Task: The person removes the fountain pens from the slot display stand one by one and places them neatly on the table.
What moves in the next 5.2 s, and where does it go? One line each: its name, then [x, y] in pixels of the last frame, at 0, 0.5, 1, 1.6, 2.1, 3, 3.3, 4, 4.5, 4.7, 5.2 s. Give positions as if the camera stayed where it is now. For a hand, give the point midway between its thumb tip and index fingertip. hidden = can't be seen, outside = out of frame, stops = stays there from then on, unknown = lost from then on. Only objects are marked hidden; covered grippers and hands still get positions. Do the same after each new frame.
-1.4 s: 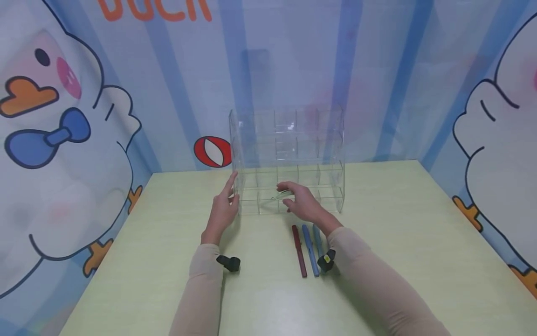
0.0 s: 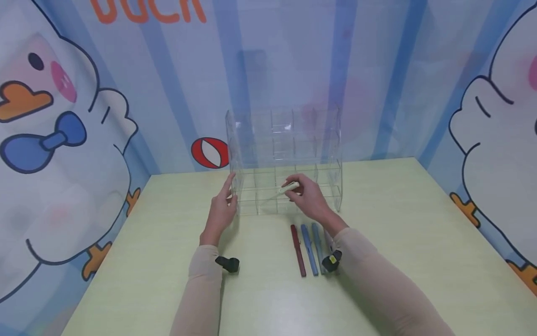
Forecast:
pale green fountain pen: [281, 193] [285, 186] [297, 186] [313, 187] [320, 188] [339, 194] [339, 204] [348, 219] [348, 227] [349, 232] [349, 240]
right hand: [283, 185] [289, 179] [301, 175] [318, 174] [324, 173] [334, 174] [333, 179] [336, 193] [335, 201] [336, 206] [337, 214]

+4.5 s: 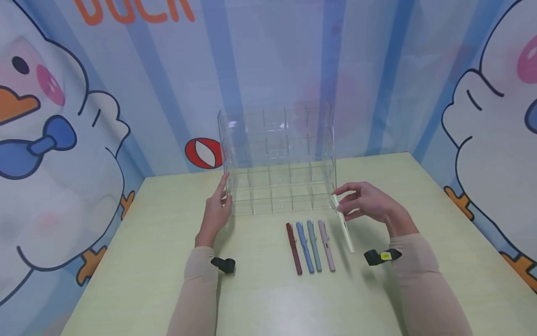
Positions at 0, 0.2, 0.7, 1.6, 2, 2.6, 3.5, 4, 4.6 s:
pale green fountain pen: [343, 224] [344, 229] [344, 237] [341, 243] [340, 245] stops
right hand: [330, 199] [331, 204] [332, 211] [332, 217] [330, 219] stops

